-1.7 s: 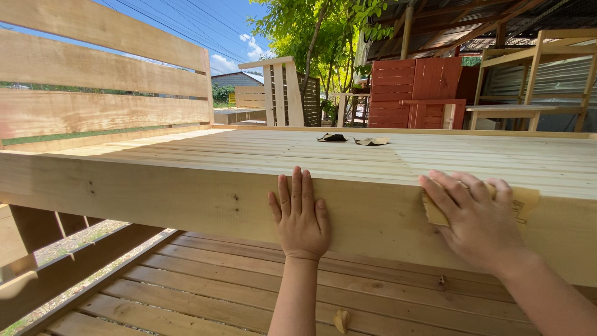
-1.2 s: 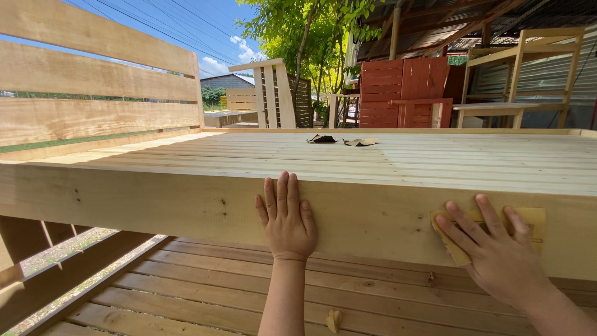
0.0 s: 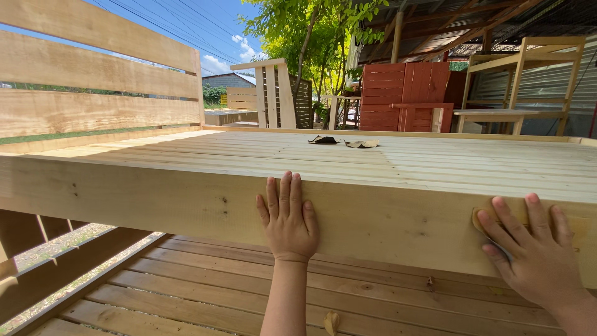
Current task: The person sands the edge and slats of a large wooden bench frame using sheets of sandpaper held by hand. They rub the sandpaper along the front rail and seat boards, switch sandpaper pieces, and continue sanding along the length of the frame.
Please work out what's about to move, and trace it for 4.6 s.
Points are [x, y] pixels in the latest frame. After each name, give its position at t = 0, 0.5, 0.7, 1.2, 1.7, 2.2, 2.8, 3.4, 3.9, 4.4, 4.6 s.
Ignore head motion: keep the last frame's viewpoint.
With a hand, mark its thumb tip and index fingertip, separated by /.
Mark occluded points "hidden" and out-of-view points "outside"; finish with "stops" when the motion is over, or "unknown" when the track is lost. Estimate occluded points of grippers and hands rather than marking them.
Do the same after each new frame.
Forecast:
tan sandpaper sheet with dark grit side: [518, 229] [430, 208] [534, 221] [429, 214] [370, 208] [464, 246] [501, 268] [529, 271] [421, 263] [407, 259] [448, 266]
left hand: [306, 200]/[294, 174] [303, 202]/[292, 175] [304, 202]/[292, 176] [301, 204]/[289, 176] [301, 203]/[292, 177] [305, 202]/[295, 177] [302, 202]/[296, 176] [297, 205]/[280, 179] [303, 212]/[285, 186] stops
right hand: [475, 244]/[473, 207] [391, 225]/[381, 194] [491, 241]/[489, 203] [386, 228]/[374, 195] [340, 228]/[323, 193] [418, 267]/[404, 224] [460, 274]/[445, 247] [491, 275]/[469, 255] [384, 273]/[365, 258] [380, 267]/[356, 256] [419, 272]/[389, 262]

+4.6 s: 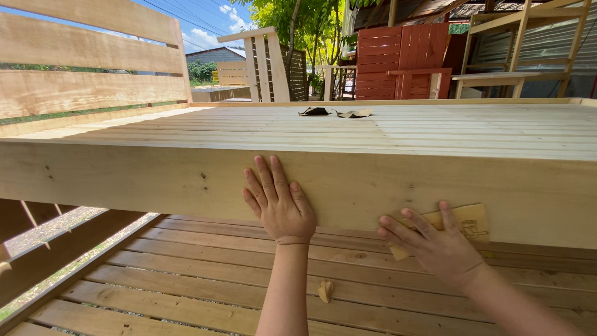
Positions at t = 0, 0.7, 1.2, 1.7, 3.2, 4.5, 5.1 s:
tan sandpaper sheet with dark grit side: [440, 231] [477, 236] [382, 230] [381, 228] [390, 175] [339, 170] outside
left hand: [292, 183]/[272, 157] [291, 185]/[271, 159] [292, 183]/[272, 158] [294, 182]/[274, 156] [291, 179]/[271, 153] [285, 177]/[263, 149] [311, 210]/[292, 184]
right hand: [411, 238]/[381, 229] [453, 236]/[427, 225] [356, 235]/[331, 213] [351, 234]/[330, 209] [334, 185]/[329, 150] [359, 161]/[363, 152] [365, 178]/[379, 141]

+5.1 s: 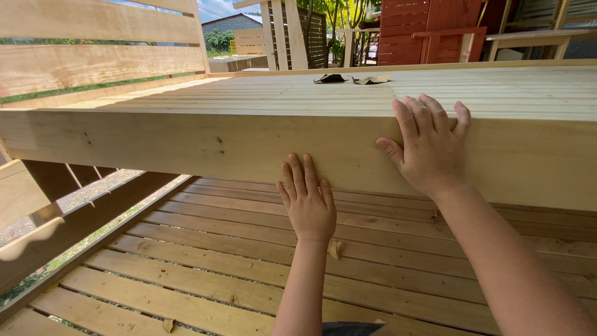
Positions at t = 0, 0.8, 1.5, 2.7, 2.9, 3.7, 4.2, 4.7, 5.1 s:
tan sandpaper sheet with dark grit side: [353, 329] [345, 301] [379, 284] [503, 140] [525, 139] [593, 130] [437, 122] [536, 126] outside
left hand: [325, 175]/[306, 150] [344, 321]/[338, 297] [371, 266]/[371, 266] [371, 136]/[361, 106] [370, 137]/[361, 107] [353, 128]/[348, 108] [340, 113]/[336, 115] [338, 132]/[339, 132] [335, 149]/[337, 151]
right hand: [380, 143]/[397, 104] [359, 327]/[371, 287] [392, 270]/[389, 250] [446, 126]/[438, 110] [466, 137]/[446, 100] [585, 158]/[551, 110] [390, 146]/[396, 115] [489, 150]/[465, 131] [575, 182]/[530, 151]

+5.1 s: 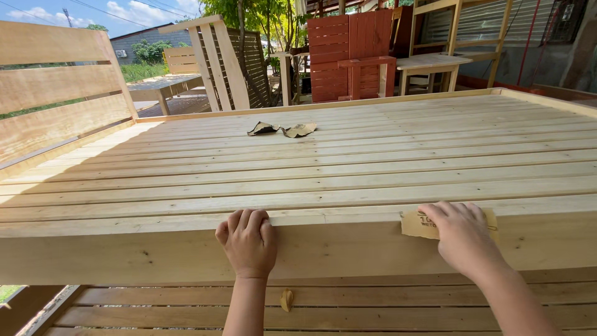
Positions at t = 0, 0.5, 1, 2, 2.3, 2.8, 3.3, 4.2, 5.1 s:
tan sandpaper sheet with dark grit side: [448, 223] [458, 233] [430, 249] [334, 267] [337, 264] [247, 265] [264, 231] [263, 273] [280, 287]
left hand: [263, 219]/[267, 219] [263, 227]/[266, 231] [261, 241]/[263, 245] [206, 255]/[182, 244] [209, 257]/[183, 245] [186, 255]/[169, 249] [231, 249]/[214, 239] [285, 265]/[246, 254] [290, 256]/[262, 255]
right hand: [445, 226]/[415, 202] [455, 238]/[426, 215] [420, 251]/[400, 234] [323, 272]/[303, 250] [333, 275]/[298, 248] [231, 279]/[201, 256] [268, 218]/[257, 233] [290, 232]/[287, 218] [290, 231]/[285, 221]

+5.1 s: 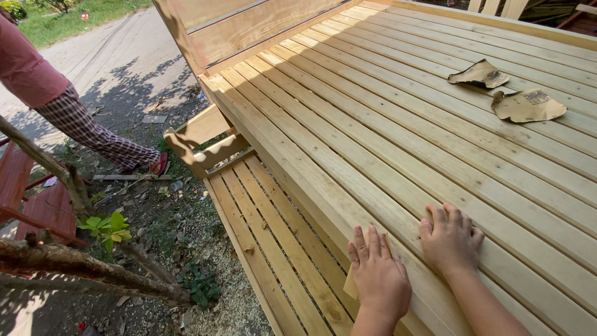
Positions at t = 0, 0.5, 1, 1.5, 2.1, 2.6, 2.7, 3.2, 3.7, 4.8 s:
tan sandpaper sheet with dark grit side: [366, 269] [314, 217] [311, 221] [353, 265] [349, 251] [302, 195] [302, 193] [333, 233] [347, 250] [344, 253]
left hand: [393, 256]/[374, 231] [332, 207]/[320, 188] [329, 211]/[320, 194] [374, 256]/[353, 231] [368, 240]/[344, 217] [316, 187]/[296, 174] [315, 187]/[296, 173] [347, 224]/[321, 209] [370, 234]/[344, 216] [364, 242]/[350, 228]
right hand: [425, 222]/[432, 207] [414, 220]/[422, 204] [408, 218]/[422, 197] [407, 219]/[422, 198] [406, 215]/[422, 193] [406, 218]/[422, 196] [406, 216]/[420, 194] [402, 214]/[417, 194] stops

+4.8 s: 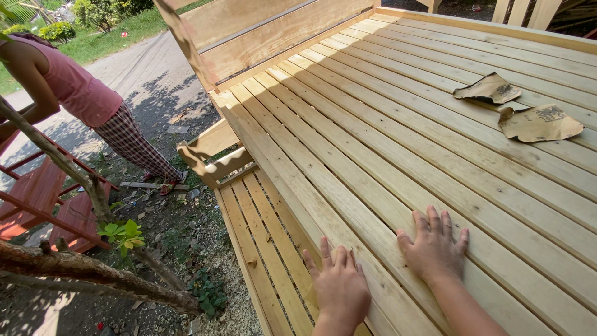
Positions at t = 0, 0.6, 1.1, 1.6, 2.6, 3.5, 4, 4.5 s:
tan sandpaper sheet with dark grit side: [338, 275] [355, 302] [310, 236] [315, 236] [311, 216] [327, 231] [317, 224] [292, 190]
left hand: [358, 265]/[347, 249] [385, 284]/[363, 267] [333, 221]/[316, 209] [330, 226]/[318, 209] [325, 209]/[304, 191] [343, 223]/[324, 208] [335, 211]/[312, 197] [305, 185]/[285, 173]
right hand: [401, 233]/[419, 211] [404, 231]/[422, 210] [406, 231]/[424, 210] [409, 230]/[428, 209] [340, 221]/[350, 195] [350, 225]/[361, 198] stops

